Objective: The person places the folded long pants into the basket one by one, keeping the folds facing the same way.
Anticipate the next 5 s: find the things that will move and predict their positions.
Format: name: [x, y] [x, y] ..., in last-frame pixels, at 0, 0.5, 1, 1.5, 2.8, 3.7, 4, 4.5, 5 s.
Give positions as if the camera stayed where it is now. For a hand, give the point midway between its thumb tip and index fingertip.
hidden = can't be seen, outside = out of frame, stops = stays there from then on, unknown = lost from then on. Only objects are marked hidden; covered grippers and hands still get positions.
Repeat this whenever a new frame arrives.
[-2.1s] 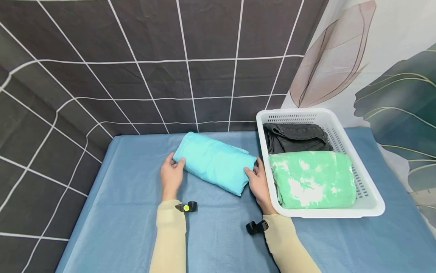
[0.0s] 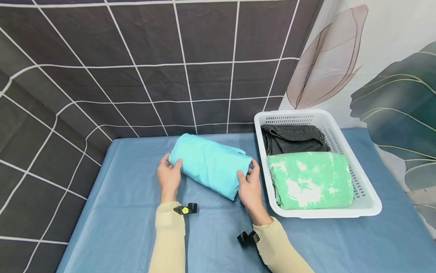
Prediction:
folded turquoise pants: [210, 165] [209, 164] [210, 163] [210, 162] [212, 160] [218, 159] [220, 158] [223, 158] [229, 157]
left hand: [175, 156] [174, 155] [174, 155] [172, 153] [171, 151] [175, 149] [176, 149] [179, 149] [184, 147]
right hand: [250, 164] [250, 163] [251, 163] [252, 162] [255, 161] [264, 161] [265, 162] [271, 161] [278, 161]

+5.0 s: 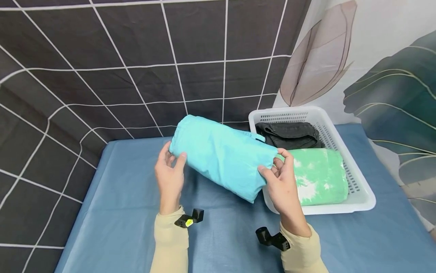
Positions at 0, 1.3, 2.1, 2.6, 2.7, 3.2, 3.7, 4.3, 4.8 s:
folded turquoise pants: [223, 156] [252, 150] [272, 148] [280, 146] [281, 146] [286, 145] [294, 146] [296, 149] [295, 151]
left hand: [178, 148] [204, 128] [226, 122] [235, 118] [235, 118] [243, 115] [258, 113] [266, 114] [268, 118]
right hand: [272, 159] [299, 157] [323, 158] [325, 154] [324, 154] [326, 161] [331, 166] [329, 170] [326, 169]

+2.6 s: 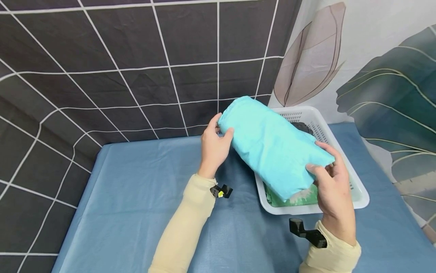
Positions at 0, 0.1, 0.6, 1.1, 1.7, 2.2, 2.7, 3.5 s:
folded turquoise pants: [274, 146] [275, 146] [280, 145] [288, 146] [290, 149] [289, 151] [289, 155] [287, 157]
left hand: [229, 119] [230, 119] [238, 116] [252, 113] [260, 114] [262, 118] [264, 123] [269, 127]
right hand: [318, 153] [318, 154] [319, 160] [324, 165] [323, 169] [320, 168] [325, 170] [317, 175]

